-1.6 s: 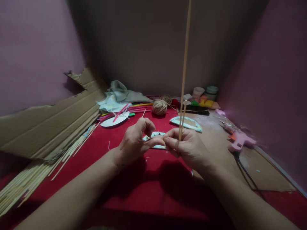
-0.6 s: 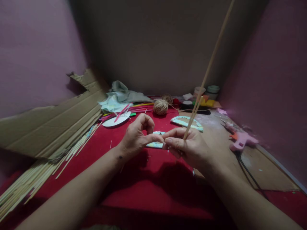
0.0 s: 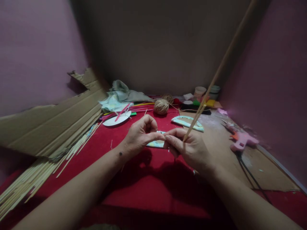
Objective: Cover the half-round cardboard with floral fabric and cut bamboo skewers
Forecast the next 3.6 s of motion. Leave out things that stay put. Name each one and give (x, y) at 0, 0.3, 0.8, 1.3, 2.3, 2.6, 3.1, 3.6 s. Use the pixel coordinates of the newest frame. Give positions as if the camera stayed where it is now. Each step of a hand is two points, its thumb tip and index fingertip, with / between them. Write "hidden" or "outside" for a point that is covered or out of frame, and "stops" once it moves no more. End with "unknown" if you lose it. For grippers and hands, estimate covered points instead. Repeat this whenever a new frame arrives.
bamboo skewer: (218, 72) (216, 71) (233, 82) (182, 123) (178, 96) (171, 98) (171, 105) (181, 100)
short bamboo skewer: (195, 119) (194, 119) (194, 126) (178, 148) (174, 129) (171, 126) (170, 136) (175, 131)
left hand: (166, 137)/(155, 130) (166, 134)/(155, 129) (168, 135)/(157, 133) (156, 119)/(153, 129) (173, 132)/(170, 144) (174, 131)/(171, 142) (153, 144)/(156, 141) (84, 183)/(93, 183)
right hand: (164, 136)/(165, 145) (165, 132)/(164, 140) (166, 133)/(166, 142) (160, 141)/(163, 141) (170, 152)/(164, 144) (166, 139)/(166, 157) (163, 141)/(155, 143) (168, 139)/(159, 138)

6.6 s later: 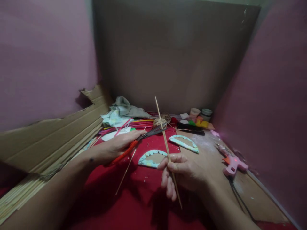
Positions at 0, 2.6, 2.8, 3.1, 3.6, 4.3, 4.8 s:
red and yellow scissors: (137, 141) hidden (120, 150) (132, 153) (136, 155) stops
bamboo skewer: (168, 153) (162, 149) (163, 151) (153, 143) stops
short bamboo skewer: (173, 174) (179, 155) (173, 175) stops
right hand: (169, 165)/(161, 169) (176, 145)/(172, 146) (174, 140)/(170, 139) (152, 147)/(150, 151) (150, 147)/(154, 159) (152, 144)/(153, 151) (153, 146)/(152, 152)

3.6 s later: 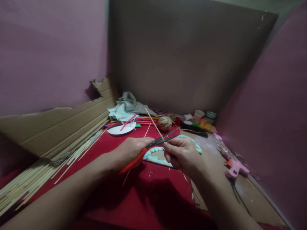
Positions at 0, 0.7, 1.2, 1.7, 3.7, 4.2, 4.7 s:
red and yellow scissors: (146, 149) (146, 148) (145, 149) hidden (121, 150) stops
bamboo skewer: (164, 140) (165, 138) (164, 139) (175, 149) (183, 166) (184, 169) (174, 155)
bamboo skewer: (130, 169) (130, 169) (130, 169) (130, 169) (130, 169) (130, 169) (140, 152)
left hand: (147, 154)/(160, 146) (145, 153)/(155, 147) (143, 154)/(150, 149) unknown
right hand: (161, 143)/(164, 154) (163, 140)/(162, 147) (163, 142)/(162, 148) (167, 138)/(164, 138) (185, 129)/(180, 131) (184, 130)/(179, 132) (191, 126)/(186, 128)

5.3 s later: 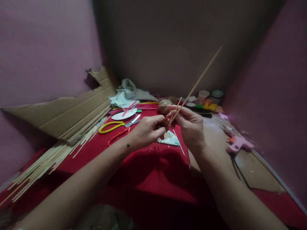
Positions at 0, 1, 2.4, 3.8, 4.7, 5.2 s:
red and yellow scissors: (120, 128) (120, 128) (120, 128) (112, 133) (141, 134) (140, 135)
bamboo skewer: (175, 114) (164, 118) (167, 117) (180, 151) (181, 157) (181, 156)
bamboo skewer: (194, 88) (168, 76) (169, 94) (173, 139) (171, 141) (171, 141)
left hand: (165, 130)/(168, 131) (163, 139)/(165, 143) (167, 146)/(165, 149) (120, 139)/(123, 135) (141, 134)/(152, 129) (142, 139)/(150, 139)
right hand: (172, 111)/(169, 107) (161, 122)/(159, 121) (164, 108)/(162, 110) (165, 129)/(166, 131) (167, 136)/(165, 140) (167, 136)/(165, 138)

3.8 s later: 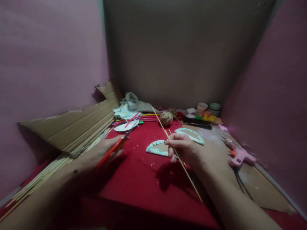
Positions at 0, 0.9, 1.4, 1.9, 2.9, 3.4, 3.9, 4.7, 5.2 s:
red and yellow scissors: (117, 146) (144, 148) (144, 149) (142, 148) (143, 147) (143, 146) (135, 136) (130, 140) (130, 140)
bamboo skewer: (182, 165) (184, 172) (184, 170) (182, 167) (182, 168) (183, 168) (185, 163) (182, 164) (181, 167)
left hand: (123, 151)/(125, 148) (144, 147)/(154, 142) (145, 152)/(152, 152) (140, 156)/(149, 151) (139, 156)/(149, 150) (137, 154)/(146, 151) (139, 140)/(141, 141) (156, 129)/(159, 125) (158, 130)/(156, 130)
right hand: (167, 142)/(169, 144) (170, 150)/(167, 153) (169, 149)/(168, 152) (163, 144)/(164, 148) (167, 144)/(166, 147) (166, 143)/(165, 146) (170, 138)/(168, 140) (166, 139)/(165, 142) (164, 141)/(163, 143)

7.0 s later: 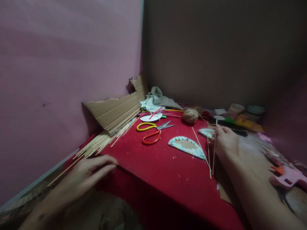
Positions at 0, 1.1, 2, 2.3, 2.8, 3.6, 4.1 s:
bamboo skewer: (215, 146) (218, 148) (216, 149) (216, 150) (216, 150) (203, 137) (205, 132)
bamboo skewer: hidden hidden hidden hidden (107, 144) (211, 81) (215, 103)
left hand: (116, 160)/(119, 161) (113, 134)/(117, 133) (104, 144)/(103, 147) (99, 147)/(98, 151) (87, 167)/(87, 170) (180, 148)/(181, 148) (188, 160)/(191, 164)
right hand: (215, 126)/(214, 129) (215, 127)/(216, 126) (212, 129)/(214, 128) (212, 127)/(214, 128) (212, 128)/(214, 128) (208, 125)/(211, 127) (205, 127)/(209, 128)

